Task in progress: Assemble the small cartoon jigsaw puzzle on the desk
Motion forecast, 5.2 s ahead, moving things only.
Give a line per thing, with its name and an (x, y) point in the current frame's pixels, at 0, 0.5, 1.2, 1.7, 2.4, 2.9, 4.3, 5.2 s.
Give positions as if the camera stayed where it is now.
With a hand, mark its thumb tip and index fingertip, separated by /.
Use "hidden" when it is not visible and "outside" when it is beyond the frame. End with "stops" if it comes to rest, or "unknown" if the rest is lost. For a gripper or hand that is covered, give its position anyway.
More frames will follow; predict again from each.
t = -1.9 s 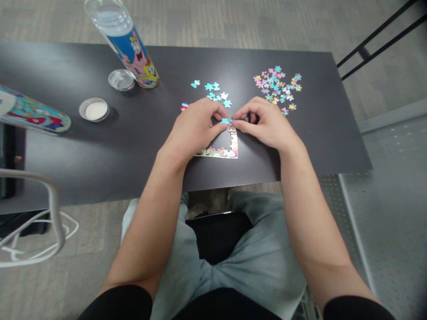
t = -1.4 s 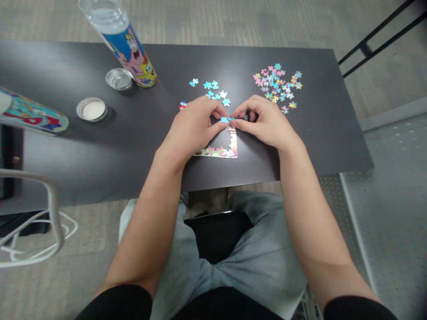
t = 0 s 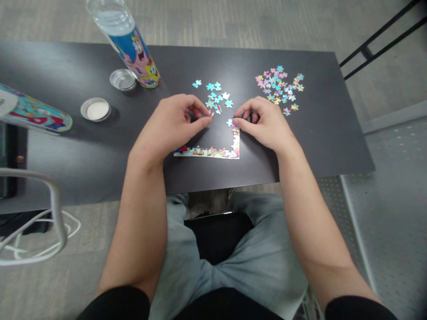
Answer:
left hand: (208, 122)/(208, 118) (212, 127)/(204, 124) (205, 132)/(203, 126) (236, 141)/(228, 138) (235, 140)/(227, 137) (207, 120)/(194, 122) (205, 122)/(204, 121) (208, 124)/(225, 122)
right hand: (228, 123)/(236, 121) (231, 133)/(235, 125) (231, 133)/(236, 125) (233, 129)/(236, 124) (230, 125)/(235, 121) (233, 126)/(235, 121) (226, 112)/(225, 108) (214, 107)/(215, 104)

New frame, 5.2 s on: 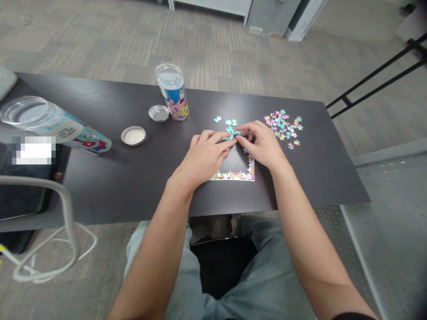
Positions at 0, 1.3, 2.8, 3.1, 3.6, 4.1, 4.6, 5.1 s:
red and blue puzzle piece: (209, 144) (209, 144) (209, 144) (209, 144) (209, 144) (209, 144) (205, 149) (202, 154)
left hand: (227, 152)/(241, 151) (218, 147)/(229, 147) (203, 140)/(214, 135) (202, 140)/(207, 134) (203, 140)/(209, 137) (205, 143)/(206, 140) (200, 145)/(201, 144) (205, 150)/(200, 150)

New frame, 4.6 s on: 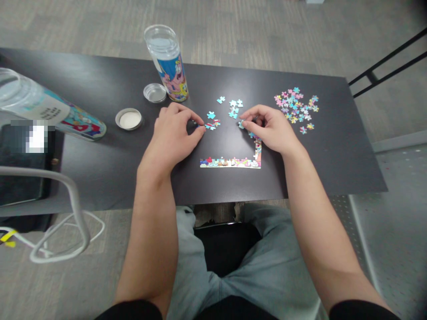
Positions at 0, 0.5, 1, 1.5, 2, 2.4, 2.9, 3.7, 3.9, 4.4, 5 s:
red and blue puzzle piece: (204, 134) (202, 139) (203, 146) (201, 145) (203, 147) (205, 152) (204, 156) stops
red and white striped puzzle piece: (216, 123) (216, 123) (216, 123) (216, 123) (216, 123) (216, 123) (216, 123) (216, 123) (216, 123) (214, 129) (213, 132)
teal puzzle piece with red stripe: (210, 126) (210, 126) (210, 126) (210, 126) (210, 126) (210, 126) (210, 126) (210, 126) (210, 126) (206, 131) (201, 131)
left hand: (201, 129)/(202, 128) (206, 135)/(201, 135) (211, 145)/(202, 140) (209, 151)/(206, 145) (211, 152)/(203, 147) (215, 151)/(209, 150) (213, 154)/(209, 155) (199, 132)/(197, 124) (204, 131)/(206, 126) (202, 134)/(205, 132) (200, 130)/(199, 128)
right hand: (238, 126)/(238, 120) (237, 126)/(239, 122) (235, 126)/(240, 122) (237, 127)/(239, 124) (234, 127)/(239, 123) (235, 126)/(240, 123) (234, 126)/(241, 122) (234, 124)/(240, 122) (225, 127)/(225, 124) (221, 131)/(218, 130) (217, 134)/(212, 131)

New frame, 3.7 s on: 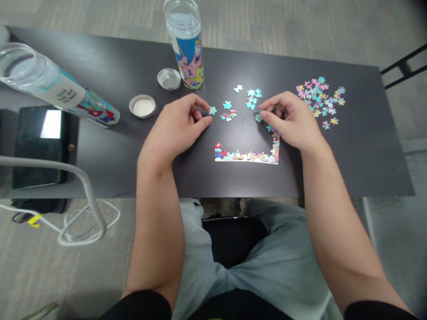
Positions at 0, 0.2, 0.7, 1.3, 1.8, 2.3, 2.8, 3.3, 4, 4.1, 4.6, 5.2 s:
red and white striped puzzle piece: (233, 114) (233, 114) (231, 119) (229, 123) (227, 129) (218, 139) stops
teal puzzle piece with red stripe: (226, 117) (226, 117) (221, 121) (216, 121) (219, 123) (219, 123) (219, 123) (219, 124) (215, 122) (215, 121) (215, 117) (219, 134)
left hand: (214, 121)/(211, 114) (219, 121)/(220, 116) (216, 124)/(220, 123) (215, 119)/(214, 118) (212, 123)/(219, 121) (211, 125)/(215, 122) (210, 125)/(216, 121) (214, 134)/(222, 123) (212, 129)/(214, 123) (212, 129)/(216, 119) (217, 124)/(220, 117) (224, 130)/(223, 129)
right hand: (251, 114)/(258, 113) (241, 117)/(241, 114) (236, 122)/(232, 120) (232, 126)/(227, 122) (228, 131)/(230, 128) (217, 141)/(219, 138) (218, 140)/(219, 140) (221, 127)/(223, 127) (220, 126)/(225, 124) (221, 125)/(225, 123) stops

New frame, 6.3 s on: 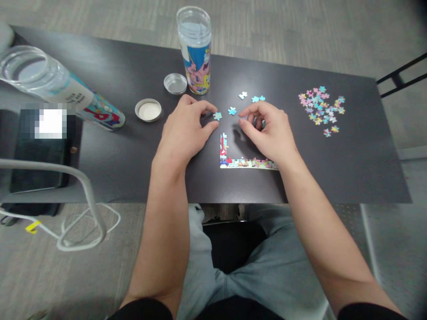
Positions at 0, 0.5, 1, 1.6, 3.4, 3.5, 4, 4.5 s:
teal green puzzle piece: (218, 116) (221, 121) (223, 120) (228, 121) (230, 123) (230, 124) (233, 124) (234, 125)
teal green puzzle piece: hidden (263, 124) (262, 124) (259, 122) (257, 120) (257, 122) (258, 122) (254, 124)
left hand: (222, 125)/(217, 117) (224, 127)/(217, 123) (226, 124)/(223, 121) (228, 125)/(227, 122) (233, 120)/(226, 119) (235, 119)/(226, 119) (244, 120)/(228, 121) (242, 121)/(230, 121)
right hand: (238, 124)/(237, 121) (284, 92)/(290, 92) (262, 129)/(262, 121) (253, 117)/(255, 107) (253, 127)/(258, 118) (254, 128)/(260, 118) (256, 128)/(262, 122) (251, 130)/(255, 123)

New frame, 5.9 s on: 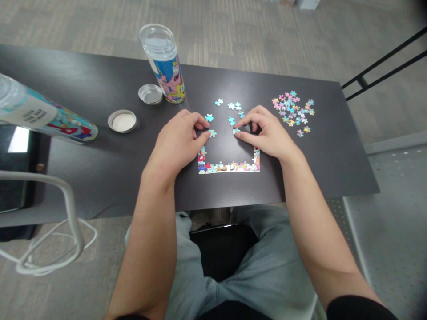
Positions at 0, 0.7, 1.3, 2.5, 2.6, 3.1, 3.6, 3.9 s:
teal green puzzle piece: (212, 133) (219, 136) hidden (231, 135) (234, 134) stops
teal green puzzle piece: (236, 132) (238, 134) (205, 138) stops
pale blue puzzle piece: (219, 102) (219, 102) (219, 102) (219, 102) (219, 102) (219, 102) (221, 111) (216, 110)
left hand: (210, 136)/(209, 133) (209, 135)/(203, 132) (205, 150)/(201, 137) (204, 132)/(199, 131) (203, 130)/(199, 129) (205, 127)/(210, 121) (204, 127)/(206, 126) (204, 129)/(210, 127)
right hand: (235, 136)/(234, 130) (232, 136)/(240, 132) (206, 135)/(202, 134) (227, 138)/(231, 135) (232, 132)/(237, 132) (226, 110)/(225, 102) (218, 114)/(225, 109) (215, 116)/(218, 111)

